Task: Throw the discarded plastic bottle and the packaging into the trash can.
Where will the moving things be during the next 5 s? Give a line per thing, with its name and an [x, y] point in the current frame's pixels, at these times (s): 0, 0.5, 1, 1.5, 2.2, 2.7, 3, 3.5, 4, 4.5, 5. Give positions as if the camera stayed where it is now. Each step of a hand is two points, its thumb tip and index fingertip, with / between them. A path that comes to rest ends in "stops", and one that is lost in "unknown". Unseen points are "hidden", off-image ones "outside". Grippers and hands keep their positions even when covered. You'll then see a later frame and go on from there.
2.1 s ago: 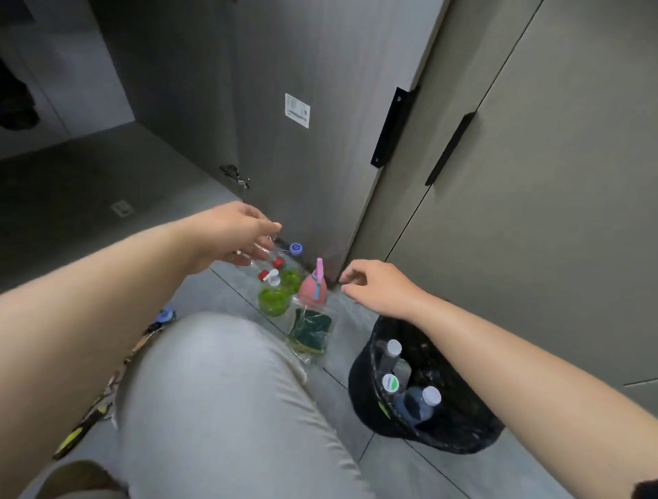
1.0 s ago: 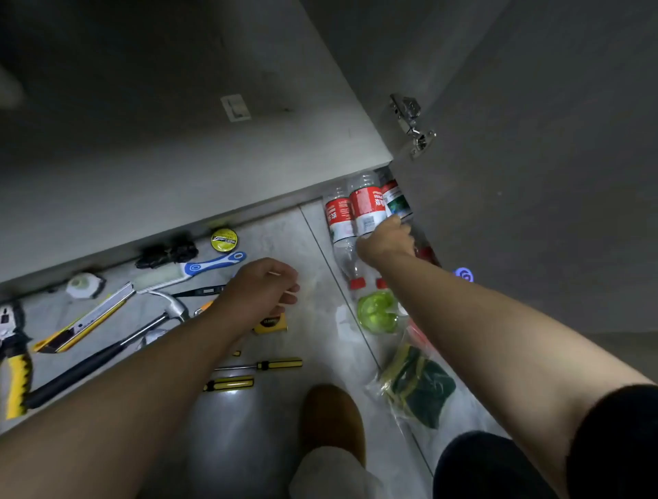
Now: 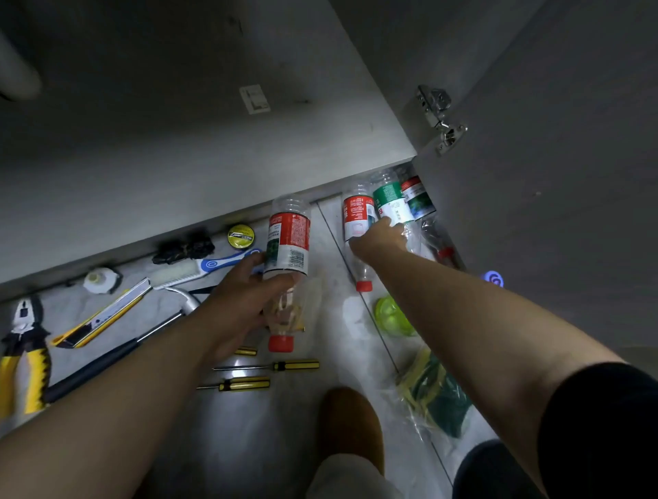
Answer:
red-label plastic bottle: [287, 262] [288, 259] hidden hidden hidden hidden hidden hidden outside outside outside
red-label plastic bottle: [359, 226] [347, 246] outside outside outside outside outside stops
left hand: [297, 276]/[286, 256] [295, 262]/[284, 253] outside/[642, 362] outside outside outside unknown
right hand: [350, 242]/[386, 223] [332, 250]/[370, 249] outside/[656, 340] outside outside outside outside outside outside outside outside

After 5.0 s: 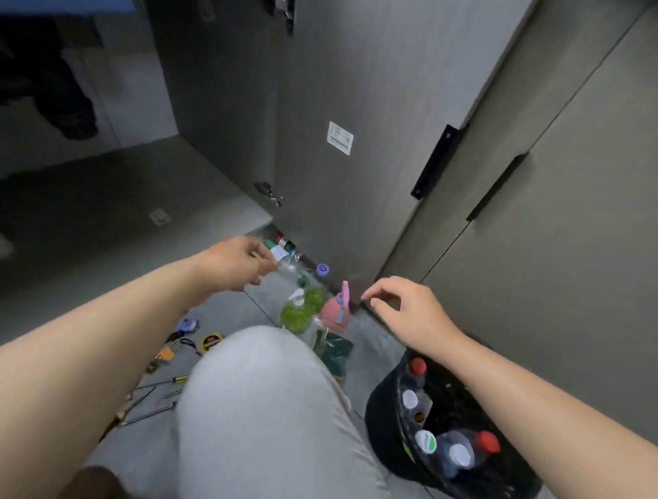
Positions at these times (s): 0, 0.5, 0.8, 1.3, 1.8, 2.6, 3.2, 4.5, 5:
green-label plastic bottle: [283, 258] [265, 250] [272, 255] [204, 297] [184, 308] [186, 308] [189, 279] [425, 317] [439, 323]
red-label plastic bottle: [289, 248] [289, 248] [289, 248] [289, 248] [285, 244] [266, 269] [241, 267] [475, 418] [473, 430]
left hand: [274, 263]/[272, 267] [189, 294]/[197, 293] [196, 308]/[203, 308] [206, 286]/[206, 292] [197, 294]/[194, 301] [196, 296]/[196, 301] [200, 263]/[205, 273] [449, 326]/[416, 310] [438, 323]/[428, 307]
right hand: [375, 305]/[363, 304] [266, 273]/[271, 261] [270, 274]/[289, 255] [205, 314]/[215, 309] [264, 266]/[282, 244] [263, 286]/[277, 267] [232, 269]/[249, 267] [480, 418]/[472, 390] [471, 358]/[480, 329]

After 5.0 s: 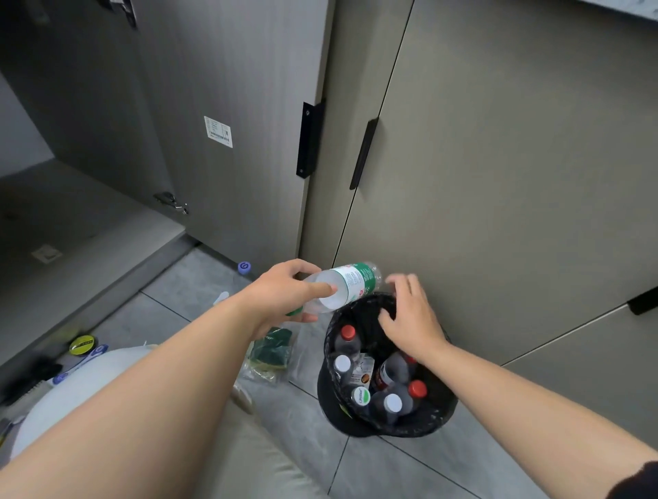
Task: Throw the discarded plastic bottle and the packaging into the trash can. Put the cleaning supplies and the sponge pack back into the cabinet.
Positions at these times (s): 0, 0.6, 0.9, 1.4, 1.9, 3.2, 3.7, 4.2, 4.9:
green-label plastic bottle: [337, 287] [385, 322] [376, 361] [369, 366] stops
pink spray bottle: [276, 313] [276, 313] [276, 313] [276, 313] [271, 303] [162, 316] [125, 352] [121, 348] [131, 357]
green soap pump bottle: [228, 322] [228, 322] [228, 322] [228, 322] [228, 322] [228, 322] [227, 319] [192, 271] [183, 256]
left hand: [335, 287]/[328, 276] [315, 277]/[310, 277] [315, 279]/[315, 283] [291, 275]/[297, 280] [118, 272]/[124, 278] [147, 313]/[124, 301] [102, 322]/[87, 327] [93, 314]/[78, 322] [109, 325]/[90, 332]
right hand: [384, 312]/[386, 284] [374, 302]/[388, 280] [373, 354]/[382, 337] [366, 336]/[366, 331] [270, 300]/[273, 293] [109, 269]/[114, 276] [213, 297]/[214, 298] [176, 248]/[177, 247] [163, 247]/[163, 234]

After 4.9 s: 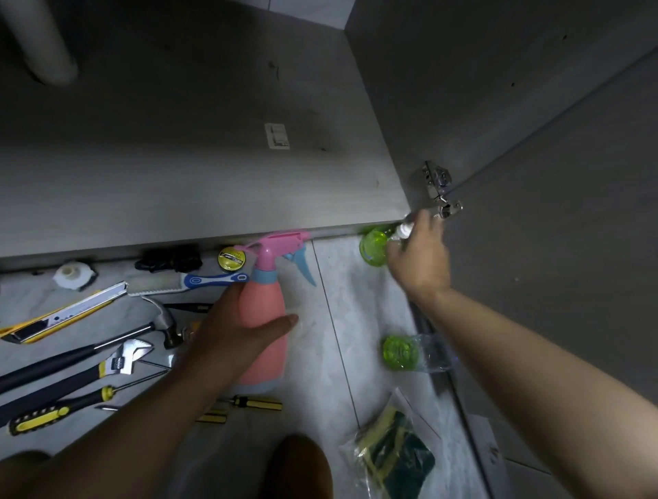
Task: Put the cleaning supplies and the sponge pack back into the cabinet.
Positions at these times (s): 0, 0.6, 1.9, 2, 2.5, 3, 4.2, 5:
pink spray bottle: [263, 321] [285, 340] [403, 280] stops
blue-capped bottle of green liquid: [418, 352] [418, 352] [418, 352] [418, 352] [418, 321] [428, 321] stops
sponge pack in clear bag: [396, 454] [396, 454] [396, 454] [396, 454] [396, 454] [394, 451] [350, 332] [348, 329]
left hand: [294, 312]/[265, 291] [317, 349]/[288, 319] [373, 319]/[381, 307] [377, 327]/[383, 316] [332, 338]/[335, 333] [365, 434]/[363, 416] [338, 309]/[358, 289] [367, 280]/[364, 304]
right hand: [396, 240]/[409, 224] [292, 327]/[290, 314] [404, 372]/[405, 375] [405, 367]/[411, 373] [395, 315]/[413, 322] [420, 455]/[461, 467] [352, 339]/[346, 317] [356, 314]/[341, 306]

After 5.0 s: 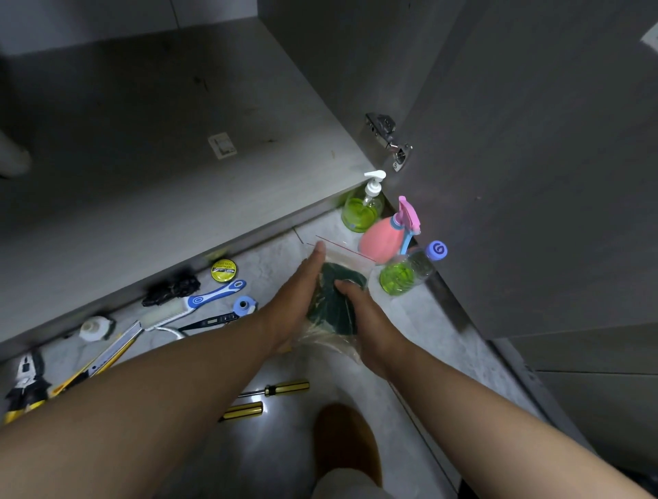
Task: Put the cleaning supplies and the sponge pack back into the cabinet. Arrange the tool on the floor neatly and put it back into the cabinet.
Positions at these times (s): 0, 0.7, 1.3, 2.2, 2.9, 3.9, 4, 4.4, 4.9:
sponge pack in clear bag: [335, 298] [335, 253] [331, 238] [333, 233] stops
yellow-label tape roll: [223, 271] [223, 271] [223, 271] [223, 271] [219, 266] [367, 293] [364, 283] [353, 275] [353, 275]
small black bundle: [171, 290] [171, 290] [171, 290] [171, 290] [166, 289] [270, 304] [282, 300] [300, 327] [379, 309]
left hand: [329, 248]/[343, 271] [336, 235]/[325, 249] [277, 282]/[277, 287] [168, 341]/[179, 311] [169, 331]/[172, 291] [250, 304]/[264, 307] [258, 300]/[270, 303] [280, 328]/[287, 324] [249, 343]/[260, 330]
right hand: [335, 282]/[326, 279] [345, 258]/[333, 254] [349, 237]/[361, 267] [275, 347]/[273, 329] [223, 304]/[201, 277] [362, 324]/[351, 301] [360, 316]/[350, 293] [328, 337]/[312, 314] [383, 317]/[386, 314]

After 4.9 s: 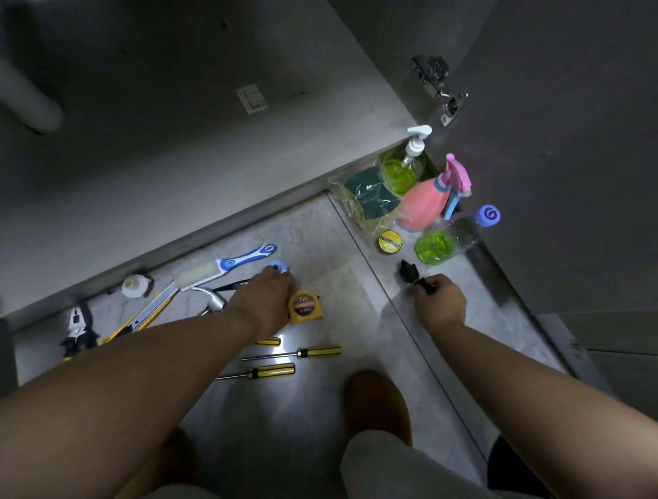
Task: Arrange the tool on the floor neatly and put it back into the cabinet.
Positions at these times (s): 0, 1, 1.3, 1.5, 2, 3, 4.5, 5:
small blue tape roll: [278, 268] [273, 270] [276, 276] [292, 275] [325, 241] [320, 209] stops
small white tape roll: [136, 286] [136, 286] [138, 283] [142, 283] [144, 293] [275, 274] [339, 285] [339, 285]
left hand: [283, 307]/[292, 294] [200, 297]/[198, 285] [133, 300]/[137, 277] [137, 294]/[142, 290] [135, 303]/[137, 293] [271, 267]/[263, 271] [219, 223]/[206, 215] [220, 333]/[222, 327]
right hand: [419, 287]/[421, 283] [274, 276]/[264, 252] [273, 272]/[276, 265] [290, 270]/[298, 271] [327, 238]/[325, 237] [265, 289]/[272, 264] [319, 249]/[325, 245] [357, 318]/[353, 298]

